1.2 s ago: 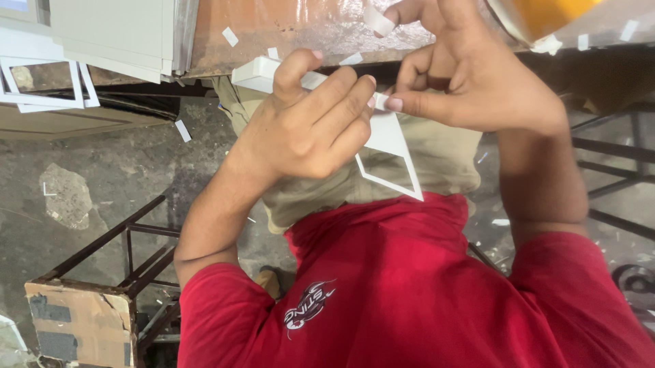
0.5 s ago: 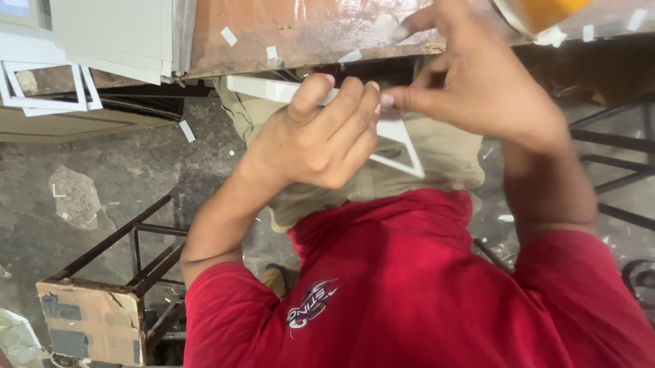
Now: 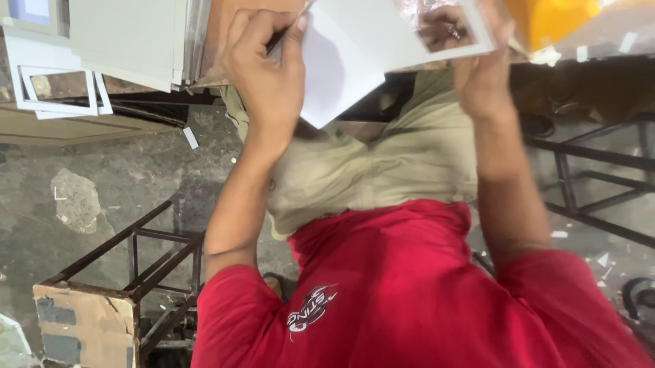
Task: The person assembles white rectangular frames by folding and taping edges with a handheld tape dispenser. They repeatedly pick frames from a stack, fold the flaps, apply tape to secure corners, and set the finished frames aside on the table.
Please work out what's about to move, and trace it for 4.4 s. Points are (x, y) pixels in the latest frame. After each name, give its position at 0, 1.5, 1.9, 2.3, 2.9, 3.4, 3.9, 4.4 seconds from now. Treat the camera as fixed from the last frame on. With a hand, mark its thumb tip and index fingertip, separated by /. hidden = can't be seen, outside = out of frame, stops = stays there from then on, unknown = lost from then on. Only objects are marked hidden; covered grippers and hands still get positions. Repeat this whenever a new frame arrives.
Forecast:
white folded card frame with window: (368, 46) (344, 68) (331, 94) (332, 110) (331, 112) (330, 114) (334, 123) (321, 82)
short strip of white tape: hidden hidden (430, 48) (420, 77) (396, 81) (395, 81) hidden hidden
left hand: (302, 21)/(296, 22) (318, 28)/(322, 15) (306, 53)/(301, 32) (311, 84)/(306, 66) (317, 88)/(308, 73) (319, 90)/(310, 76) (327, 111)/(324, 103) (268, 49)/(253, 31)
right hand: (486, 38)/(436, 27) (385, 65)/(404, 2) (434, 48)/(434, 36) (425, 80)/(427, 72) (403, 83)/(411, 34) (403, 82)/(404, 37) (395, 100)/(387, 68) (380, 67)/(380, 37)

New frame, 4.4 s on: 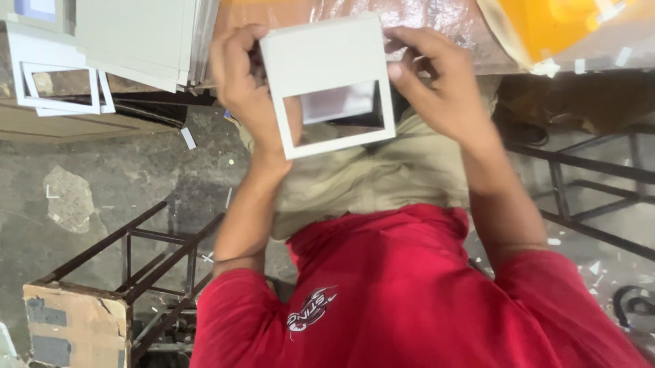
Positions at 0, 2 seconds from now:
white folded card frame with window: (329, 85) (368, 49)
left hand: (277, 50)/(263, 32) outside
right hand: (388, 71)/(388, 41) (383, 5)/outside

